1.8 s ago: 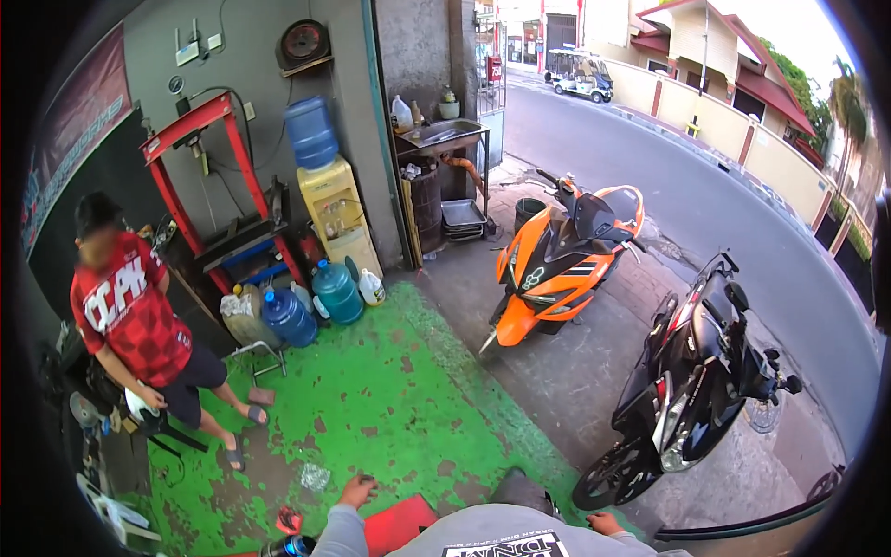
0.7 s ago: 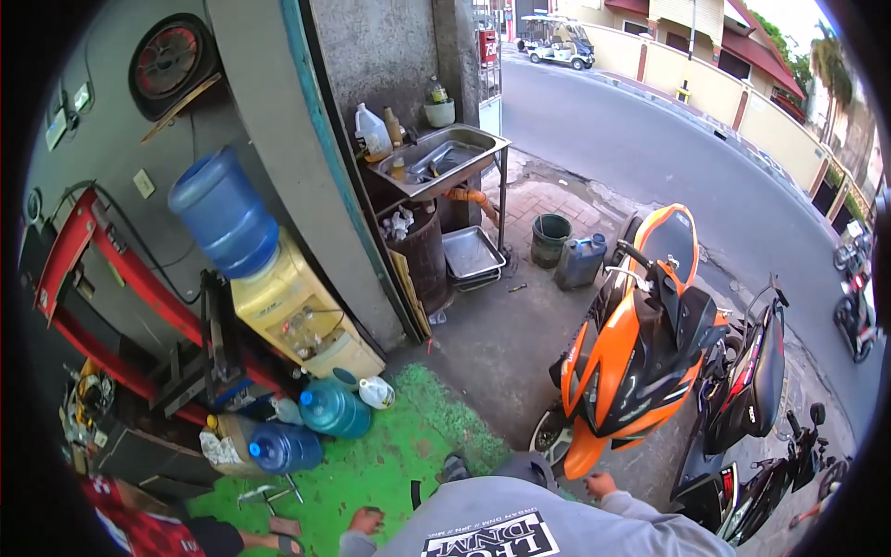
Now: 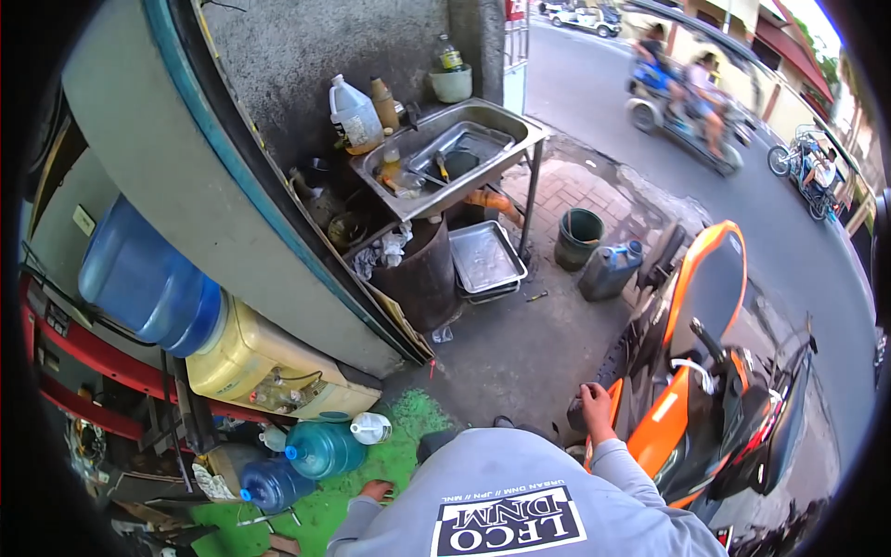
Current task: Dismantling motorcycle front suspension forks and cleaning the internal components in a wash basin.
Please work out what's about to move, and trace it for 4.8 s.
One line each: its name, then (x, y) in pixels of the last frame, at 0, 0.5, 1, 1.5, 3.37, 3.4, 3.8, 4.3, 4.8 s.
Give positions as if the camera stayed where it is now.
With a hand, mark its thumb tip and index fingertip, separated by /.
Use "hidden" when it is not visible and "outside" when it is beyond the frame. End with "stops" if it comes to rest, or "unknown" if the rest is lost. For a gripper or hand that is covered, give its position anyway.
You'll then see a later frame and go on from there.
left hand: (396, 484)/(396, 481) (398, 435)/(393, 434) (411, 495)/(415, 494) (501, 521)/(502, 518) (585, 417)/(587, 420) (584, 413)/(587, 416) (572, 409)/(575, 412) (561, 432)/(562, 433) (522, 428)/(521, 431)
right hand: (586, 386)/(584, 388) (592, 354)/(589, 356) (473, 324)/(471, 319) (510, 345)/(509, 334) (526, 279)/(529, 279) (527, 275)/(528, 275) (497, 282)/(501, 282) (484, 296)/(485, 297) (482, 221)/(476, 221)

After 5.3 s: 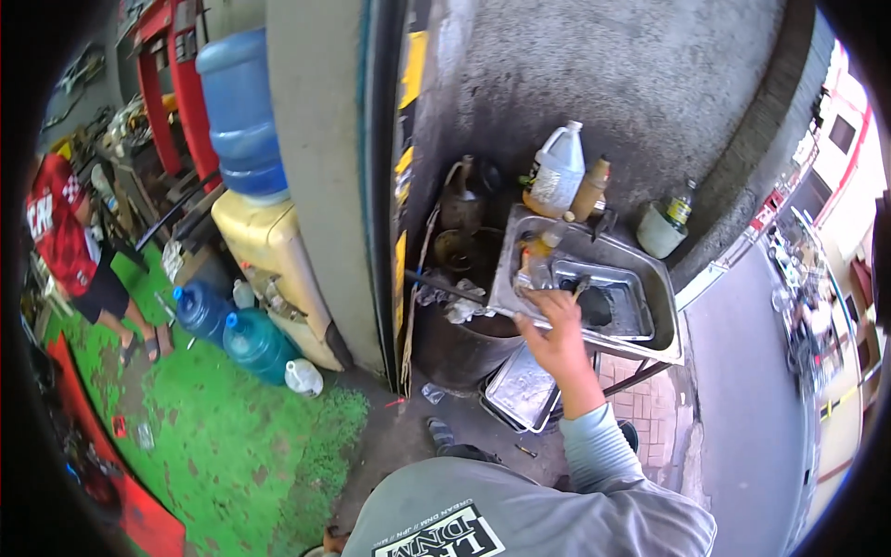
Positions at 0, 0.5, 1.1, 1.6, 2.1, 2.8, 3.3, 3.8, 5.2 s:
yellow-handled brush: (579, 290) (579, 290) (579, 290) (579, 290) (579, 290) (579, 290) (579, 290) (579, 290) (592, 264)
left hand: (340, 484)/(332, 473) (374, 363)/(373, 357) (553, 148)/(550, 164) (512, 204)/(502, 215) (351, 476)/(347, 471) (342, 529)/(338, 522) (349, 526)/(344, 521) (364, 556)/(355, 550) (401, 555)/(394, 552)
right hand: (526, 318)/(531, 296) (488, 315)/(505, 277) (553, 328)/(583, 299) (507, 362)/(513, 349) (484, 406)/(487, 399) (526, 388)/(522, 383) (574, 419)/(563, 411) (647, 371)/(633, 366) (600, 267)/(599, 250)

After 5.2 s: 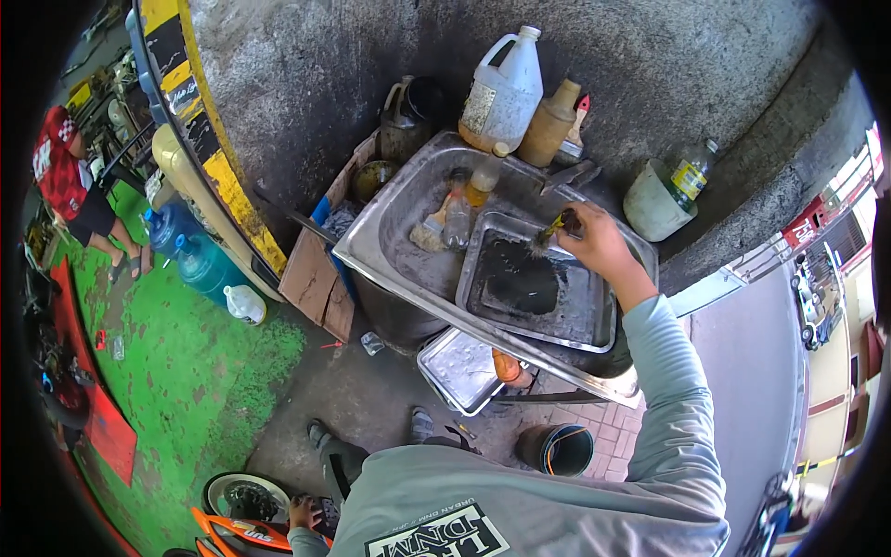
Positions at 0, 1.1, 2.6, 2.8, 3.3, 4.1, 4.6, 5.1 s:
yellow-handled brush: (553, 230) (604, 229) (678, 218) (641, 227) (613, 262) (403, 162) (428, 229) (358, 262)
left hand: (311, 498)/(307, 493) (301, 489)/(301, 485) (304, 484)/(299, 477) (300, 490)/(295, 486) (327, 485)/(325, 483) (344, 493)/(342, 490) (329, 524)/(327, 521) (293, 481)/(291, 472)
right hand: (564, 235)/(568, 214) (615, 227)/(621, 218) (683, 213)/(684, 208) (648, 224)/(649, 226) (630, 255)/(633, 256) (431, 161)/(427, 137) (440, 238)/(442, 232) (426, 195)/(426, 180)

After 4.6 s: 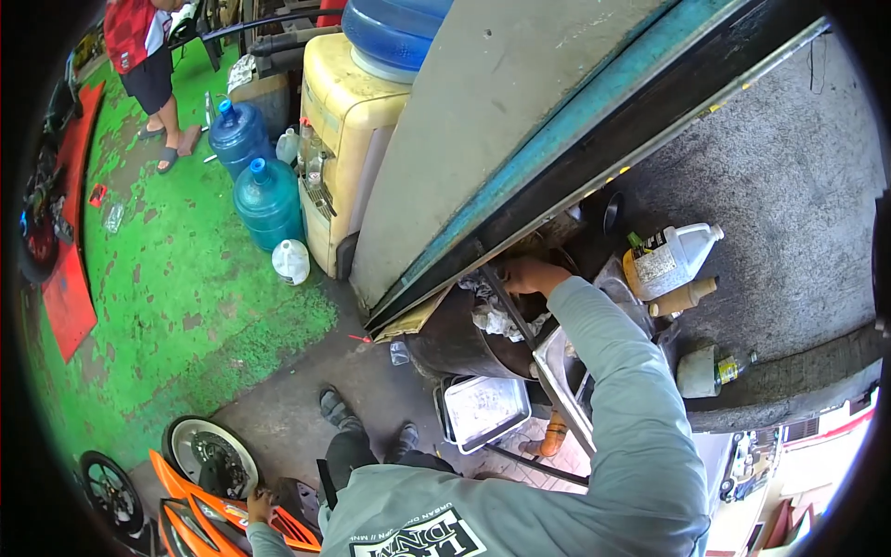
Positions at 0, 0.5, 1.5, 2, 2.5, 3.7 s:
yellow-handled brush: (504, 277) (461, 300) (433, 296) (466, 343) (450, 329) hidden
oil-stained metal tray: (604, 390) (604, 390) (604, 390) (604, 390) (604, 390) (569, 376)
left hand: (271, 493)/(268, 488) (249, 440)/(248, 430) (203, 443)/(203, 434) (228, 389)/(231, 387) (230, 371)/(235, 362) (225, 402)/(227, 396)
right hand: (509, 290)/(509, 282) (555, 278)/(558, 261) (420, 295)/(420, 294) (460, 343)/(456, 344) (444, 371)/(442, 367) (606, 401)/(606, 399)

